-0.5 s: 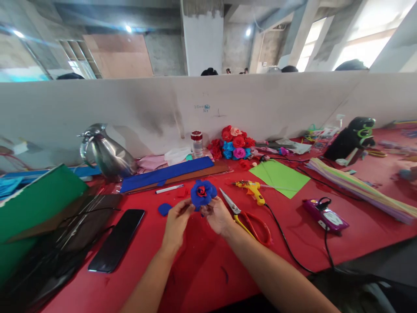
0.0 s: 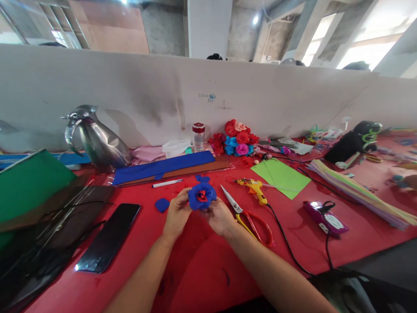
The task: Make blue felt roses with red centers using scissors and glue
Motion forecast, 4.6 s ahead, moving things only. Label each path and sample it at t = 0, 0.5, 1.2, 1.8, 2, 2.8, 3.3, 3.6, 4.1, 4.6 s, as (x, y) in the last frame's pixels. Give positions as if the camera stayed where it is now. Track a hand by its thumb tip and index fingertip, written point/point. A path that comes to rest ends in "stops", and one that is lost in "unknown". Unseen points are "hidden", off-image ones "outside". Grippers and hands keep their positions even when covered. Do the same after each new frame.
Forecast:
blue felt rose with red center: (202, 197) (199, 198) (197, 197) (200, 191) (199, 192) (196, 196) (189, 199) (189, 199) (193, 202) (196, 204)
left hand: (202, 201)/(203, 200) (198, 202)/(197, 201) (193, 198)/(195, 201) (196, 197)/(195, 198) (195, 195)/(193, 198) (197, 198)/(193, 196) (195, 200)/(191, 193) (194, 196)/(191, 195) (198, 198)/(192, 198) unknown
right hand: (200, 203)/(207, 203) (201, 203)/(203, 204) (205, 194)/(204, 191) (206, 191)/(205, 192) (206, 192)/(204, 193) (202, 199)/(198, 197) (203, 210)/(197, 200) (201, 203)/(200, 198) (205, 198)/(203, 203) (206, 197)/(206, 205)

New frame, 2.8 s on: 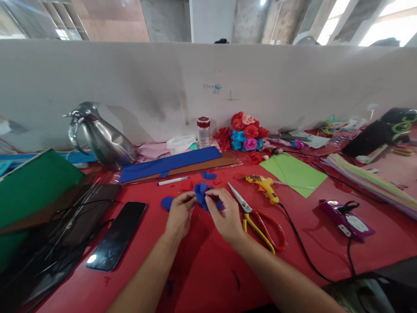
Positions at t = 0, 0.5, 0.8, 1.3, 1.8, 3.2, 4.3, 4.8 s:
blue felt rose with red center: (203, 195) (196, 199) (195, 199) (199, 201) (203, 204) (173, 231) (178, 244) (171, 233)
thin wooden stick: hidden hidden hidden hidden hidden (201, 246) (192, 266) (197, 272)
right hand: (209, 198)/(205, 196) (210, 211)/(204, 201) (209, 203)/(207, 198) (213, 197)/(211, 202) (213, 197)/(213, 205) (206, 250)/(202, 254) (188, 270)/(191, 269) (199, 270)/(196, 278)

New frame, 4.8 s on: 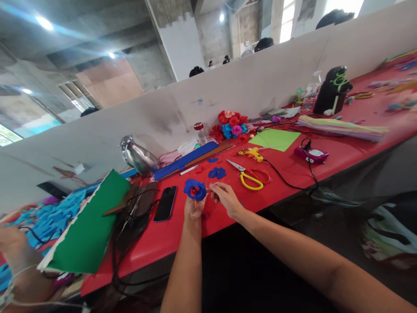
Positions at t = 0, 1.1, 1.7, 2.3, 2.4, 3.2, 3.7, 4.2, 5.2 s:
blue felt rose with red center: (195, 190) (203, 193) (204, 194) (206, 193) (205, 194) (208, 194) (207, 196) (207, 191) (202, 190)
left hand: (195, 184)/(196, 186) (203, 189)/(201, 185) (206, 191)/(203, 186) (205, 189)/(202, 187) (204, 188)/(202, 186) (209, 193)/(205, 189) (209, 195)/(207, 190) (207, 190)/(204, 185) (203, 188)/(199, 183)
right hand: (210, 185)/(211, 194) (208, 186)/(208, 188) (209, 188)/(209, 189) (213, 187)/(206, 187) (214, 185)/(207, 185) (206, 187)/(204, 190) (206, 192)/(204, 193) (211, 184)/(207, 185) (209, 187)/(206, 185)

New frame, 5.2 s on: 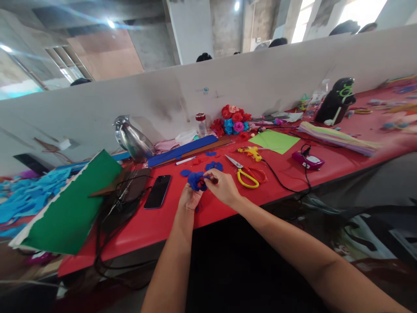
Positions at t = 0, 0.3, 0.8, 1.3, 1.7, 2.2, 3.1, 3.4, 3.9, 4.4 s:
blue felt rose with red center: (197, 182) (196, 181) (199, 182) (201, 183) (202, 183) (203, 183) (215, 190) stops
left hand: (199, 180)/(195, 175) (197, 178)/(195, 176) (200, 181)/(197, 176) (203, 183)/(200, 177) (204, 184)/(200, 177) (205, 184)/(201, 176) (212, 187)/(208, 186) stops
right hand: (206, 180)/(203, 178) (207, 182)/(204, 180) (206, 176)/(202, 177) (205, 179)/(205, 182) (206, 179)/(206, 182) (209, 174)/(209, 178) (218, 176)/(218, 184) (220, 180)/(225, 188) (220, 189)/(220, 189) (222, 181)/(221, 183)

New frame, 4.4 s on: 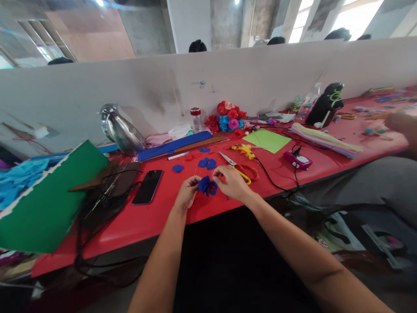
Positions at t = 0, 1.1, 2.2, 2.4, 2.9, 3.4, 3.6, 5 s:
blue felt rose with red center: (207, 186) (204, 184) (190, 176) (186, 183) (185, 184) (183, 174) stops
thin wooden stick: hidden hidden (212, 175) (202, 177) (196, 180) (202, 179) (192, 180) (190, 182)
left hand: (206, 184)/(203, 183) (202, 186)/(201, 180) (192, 183)/(188, 175) (186, 176)/(184, 177) stops
right hand: (215, 178)/(214, 180) (208, 178)/(209, 181) (214, 176)/(210, 179) (205, 179)/(200, 177) (196, 183)/(195, 184) (203, 175)/(204, 178) (193, 181)/(195, 178) (190, 180)/(193, 180)

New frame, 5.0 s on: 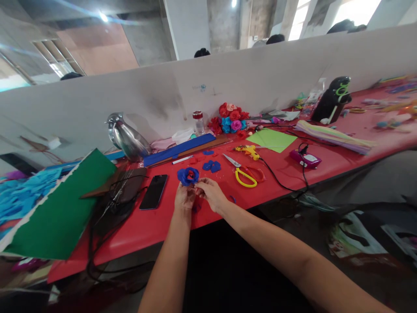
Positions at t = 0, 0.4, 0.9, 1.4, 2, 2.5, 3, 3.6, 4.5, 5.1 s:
blue felt rose with red center: (188, 177) (197, 177) (201, 181) (194, 183) (194, 182) (193, 183) (187, 181) (193, 180) (197, 182) (198, 182)
thin wooden stick: (195, 185) (198, 181) (202, 176) (207, 171) (203, 178) (201, 176) (199, 182) hidden hidden hidden
right hand: (195, 184)/(198, 184) (205, 176)/(207, 177) (208, 177)/(207, 176) (207, 174)/(208, 175) (203, 182)/(203, 181) (200, 180)/(197, 178) (200, 180)/(201, 183) (202, 178)/(201, 176) (209, 176)/(209, 176) (207, 181)/(208, 182)

